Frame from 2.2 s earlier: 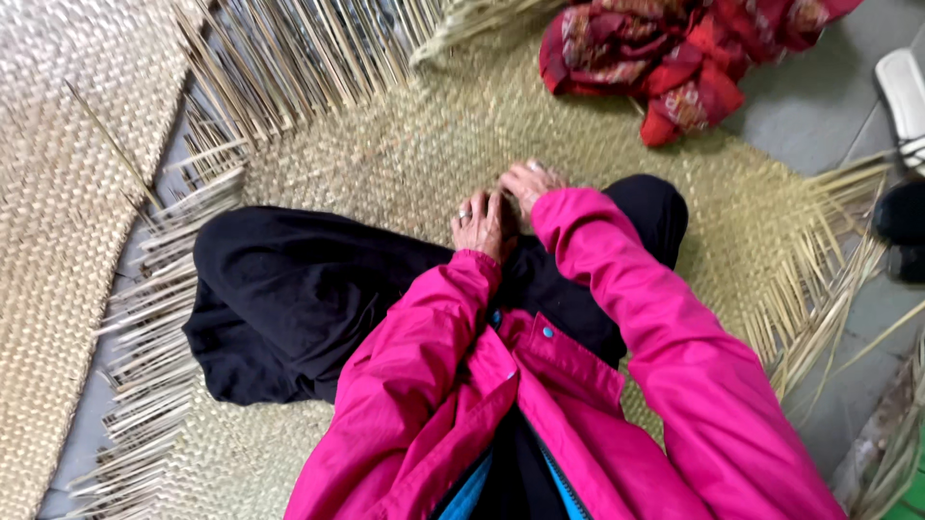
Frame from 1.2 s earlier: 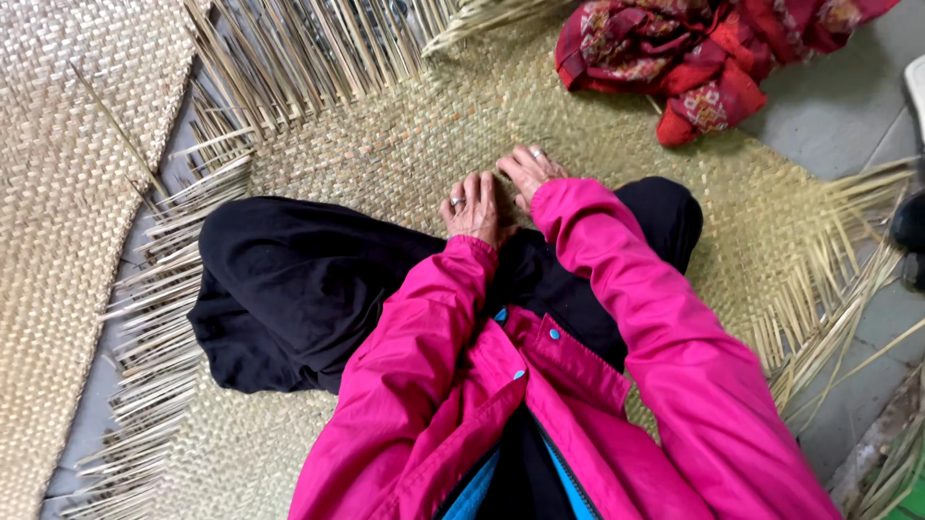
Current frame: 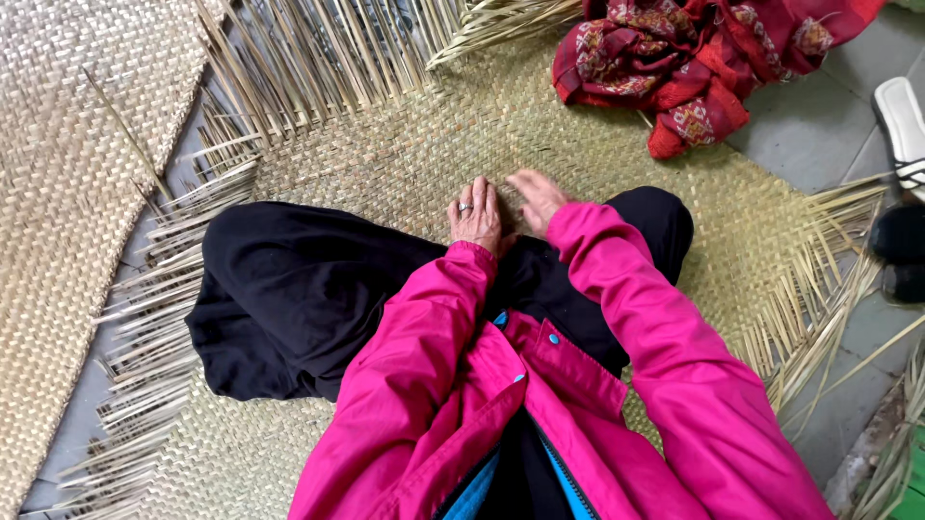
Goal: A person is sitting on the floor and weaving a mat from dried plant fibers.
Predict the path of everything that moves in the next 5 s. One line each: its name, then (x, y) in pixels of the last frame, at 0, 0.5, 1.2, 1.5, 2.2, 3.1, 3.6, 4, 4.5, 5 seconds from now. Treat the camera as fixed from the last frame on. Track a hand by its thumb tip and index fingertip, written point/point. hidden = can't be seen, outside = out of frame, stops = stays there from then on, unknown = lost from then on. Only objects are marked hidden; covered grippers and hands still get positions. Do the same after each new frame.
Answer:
left hand: (515, 241)/(491, 187) (514, 235)/(492, 183) (537, 270)/(541, 236) (539, 274)/(544, 250) (533, 271)/(541, 246) (515, 230)/(500, 189) (516, 230)/(501, 187) (515, 229)/(492, 187) (514, 224)/(488, 175) (514, 223)/(490, 174)
right hand: (518, 212)/(505, 180) (516, 192)/(499, 179) (558, 208)/(544, 195) (558, 211)/(537, 208) (543, 213)/(520, 207) (530, 205)/(506, 180) (525, 203)/(508, 184) (503, 187)/(499, 174) (504, 180)/(498, 168) (515, 187)/(502, 165)

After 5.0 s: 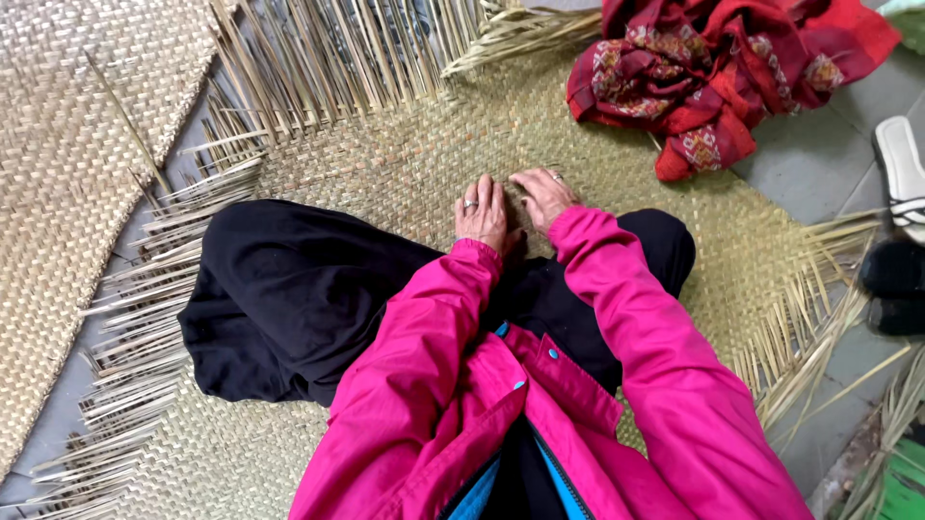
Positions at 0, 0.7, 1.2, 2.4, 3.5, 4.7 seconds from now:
left hand: (518, 234)/(497, 184) (516, 238)/(502, 181) (517, 235)/(497, 169) (511, 226)/(493, 170) (502, 208)/(496, 150) (499, 194)/(496, 159)
right hand: (520, 198)/(509, 175) (521, 193)/(514, 180) (519, 181)/(511, 162) (516, 181)/(507, 165) (515, 166)/(506, 151) (512, 175)/(502, 159)

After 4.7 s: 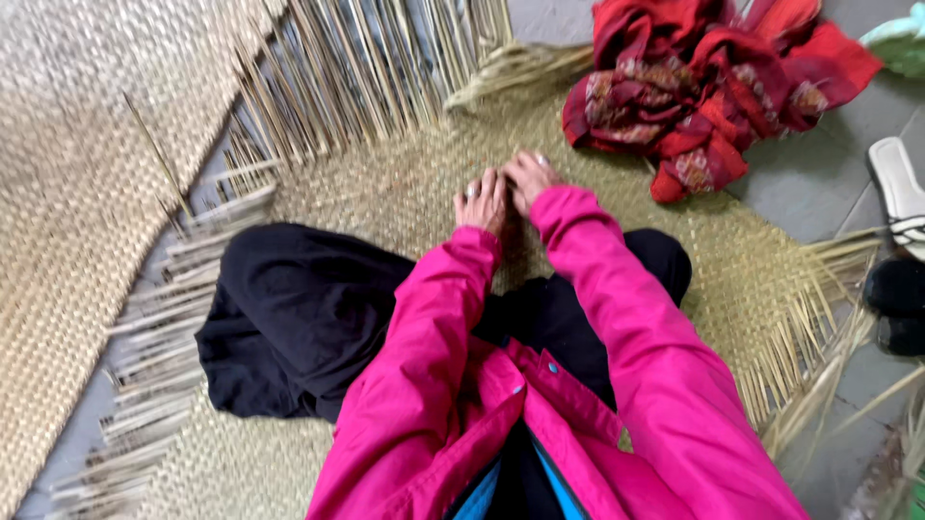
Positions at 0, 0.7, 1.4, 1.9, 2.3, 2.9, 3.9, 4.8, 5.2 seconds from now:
left hand: (504, 214)/(500, 181) (505, 208)/(498, 163) (504, 205)/(497, 166) (501, 205)/(498, 167) (508, 203)/(501, 162) (506, 207)/(479, 150) (502, 202)/(472, 136) (501, 198)/(481, 142) (483, 169)/(485, 132)
right hand: (515, 195)/(506, 181) (524, 174)/(508, 159) (515, 174)/(503, 150) (518, 180)/(506, 163) (514, 169)/(499, 146) (508, 177)/(499, 149) (504, 165)/(493, 142) (498, 149)/(488, 131) (500, 151)/(496, 141)

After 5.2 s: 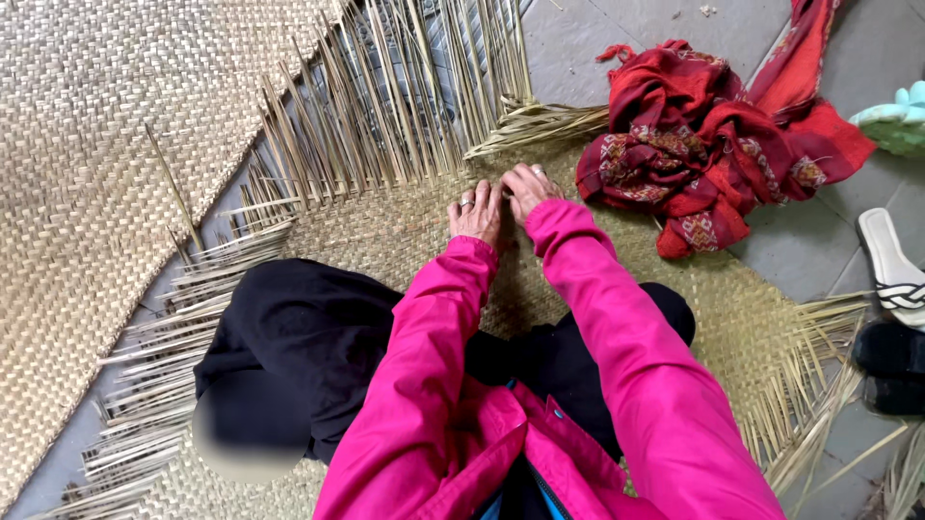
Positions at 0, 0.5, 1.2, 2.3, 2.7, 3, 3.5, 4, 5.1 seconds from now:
left hand: (497, 216)/(501, 180) (510, 227)/(483, 173) (742, 251)/(750, 221) (500, 200)/(486, 161) (498, 205)/(490, 167) (499, 208)/(481, 162) (500, 209)/(483, 166) (479, 177)/(478, 145) (460, 194)/(458, 155)
right hand: (512, 197)/(508, 187) (507, 190)/(497, 164) (509, 155)/(515, 152) (505, 174)/(503, 160) (507, 186)/(504, 157) (504, 179)/(495, 155) (509, 176)/(499, 149) (511, 169)/(496, 150) (507, 180)/(498, 152)

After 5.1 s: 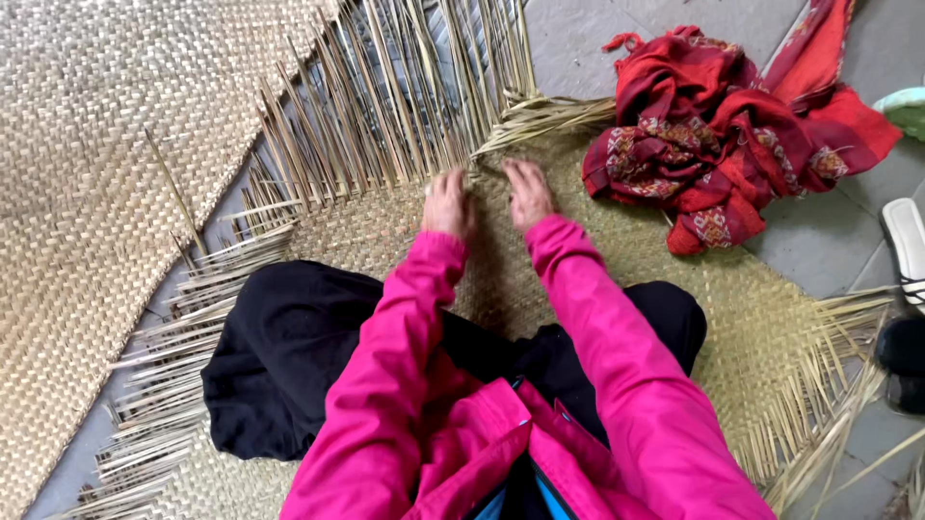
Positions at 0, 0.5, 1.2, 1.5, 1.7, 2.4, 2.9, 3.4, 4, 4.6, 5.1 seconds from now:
left hand: (467, 201)/(464, 163) (513, 335)/(525, 290) (505, 271)/(492, 225) (505, 260)/(490, 214) (504, 244)/(489, 201) (481, 222)/(485, 200) (496, 293)/(496, 256) (495, 255)/(473, 201) (496, 235)/(473, 192) (496, 236)/(473, 185) (495, 235)/(474, 180)
right hand: (514, 187)/(504, 159) (496, 248)/(507, 207) (495, 209)/(481, 190) (502, 211)/(485, 193) (505, 196)/(487, 178) (486, 263)/(497, 225) (522, 221)/(502, 213) (502, 228)/(488, 202) (495, 209)/(487, 186) (500, 222)/(487, 195) (498, 194)/(488, 183)

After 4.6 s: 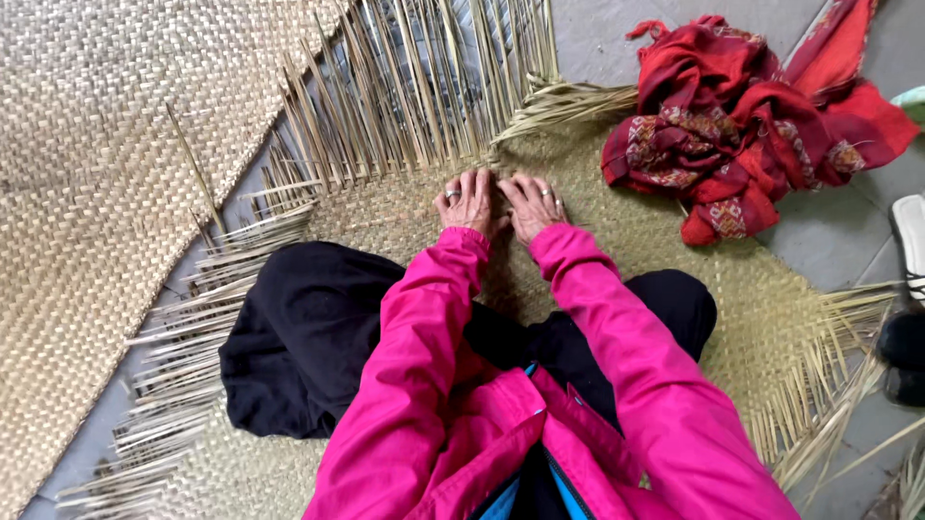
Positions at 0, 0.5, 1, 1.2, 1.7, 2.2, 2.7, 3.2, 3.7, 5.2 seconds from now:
long dried plant fiber strand: hidden hidden hidden hidden hidden hidden (455, 80) (468, 61) (511, 66) (467, 90)
left hand: (508, 227)/(487, 175) (508, 225)/(490, 170) (507, 226)/(488, 171) (492, 197)/(491, 172) (495, 221)/(483, 154) (491, 197)/(462, 143) (495, 178)/(467, 161) (493, 134)/(471, 127) (485, 145)/(480, 151) (443, 226)/(439, 214)
right hand: (512, 213)/(501, 186) (512, 186)/(502, 173) (509, 181)/(495, 160) (510, 182)/(494, 168) (513, 174)/(499, 152) (516, 176)/(505, 153) (511, 224)/(529, 189) (511, 219)/(531, 184) (512, 219)/(531, 184) (500, 253)/(507, 218)

